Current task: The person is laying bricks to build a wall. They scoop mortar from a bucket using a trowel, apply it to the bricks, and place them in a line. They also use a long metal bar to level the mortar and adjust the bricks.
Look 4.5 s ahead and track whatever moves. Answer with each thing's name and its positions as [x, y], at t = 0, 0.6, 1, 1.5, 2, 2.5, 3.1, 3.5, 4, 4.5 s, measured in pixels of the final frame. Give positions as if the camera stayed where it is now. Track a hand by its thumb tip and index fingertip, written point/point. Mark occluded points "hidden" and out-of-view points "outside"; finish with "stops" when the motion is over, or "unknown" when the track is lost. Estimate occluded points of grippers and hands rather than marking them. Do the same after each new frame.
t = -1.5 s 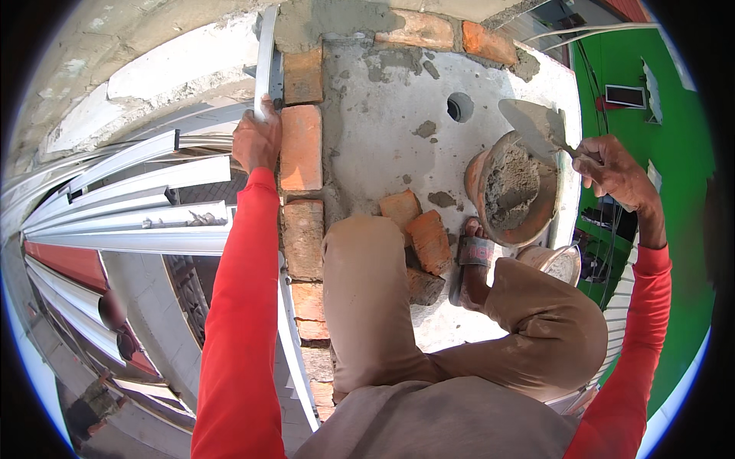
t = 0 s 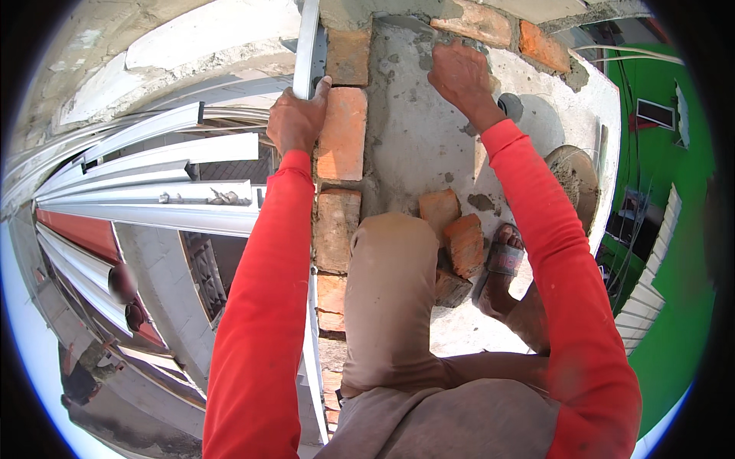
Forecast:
steel mortar trowel: [446, 41] [393, 108] [411, 85] [415, 95] [381, 161] [398, 100] [407, 219] [411, 206] [434, 189] [487, 205]
long metal leveling bar: [310, 270] [301, 246] [310, 268] [311, 268] [297, 242] [304, 246] [291, 232] [288, 227] [299, 264] [299, 264]
left hand: [329, 83]/[299, 102] [329, 83]/[295, 101] [329, 82]/[298, 104] [329, 83]/[297, 102] [326, 82]/[284, 98] [308, 69]/[287, 94] [311, 73]/[288, 94] [309, 76]/[286, 91] [370, 265]/[358, 262] [399, 269]/[351, 257]
right hand: [440, 70]/[442, 64] [399, 126]/[408, 132] [404, 113]/[405, 128] [412, 108]/[417, 119] [382, 168]/[384, 176] [385, 118]/[385, 133] [400, 239]/[410, 231] [410, 228]/[418, 220] [431, 208]/[432, 205] [483, 223]/[472, 218]

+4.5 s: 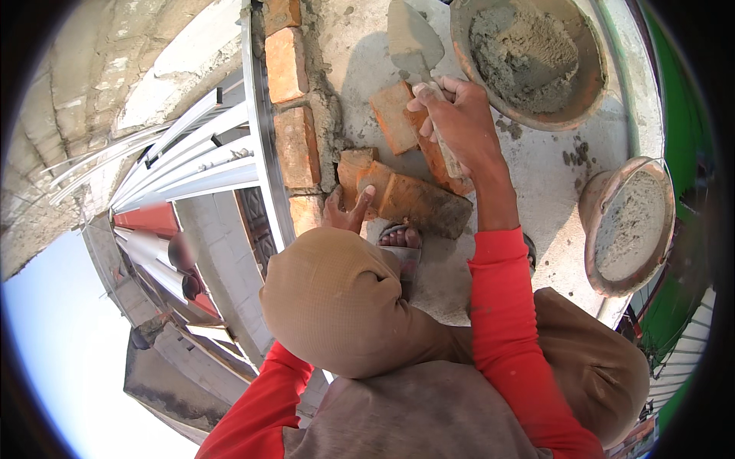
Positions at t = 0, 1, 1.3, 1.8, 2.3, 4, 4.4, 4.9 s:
steel mortar trowel: [423, 71] [351, 144] [348, 147] [290, 128] [380, 118] [293, 39] [272, 18] [285, 1]
long metal leveling bar: [269, 184] [269, 184] [269, 184] [275, 191] [270, 198] [266, 146] [256, 123] [260, 117]
brown brick: [356, 178] [438, 178] stops
small orange brick piece: [374, 187] [454, 199] stops
left hand: [373, 188]/[338, 189] [301, 163]/[295, 147] [311, 147]/[303, 125] [241, 139]/[241, 126] [325, 189]/[328, 180] [269, 135]/[271, 137] [256, 92]/[271, 103] [253, 88]/[269, 115]
right hand: [418, 90]/[418, 96] [352, 142]/[368, 137] [351, 153]/[361, 161] [285, 153]/[291, 152] [385, 141]/[397, 140] [279, 70]/[291, 68] [300, 33]/[293, 19] [304, 4]/[325, 5]

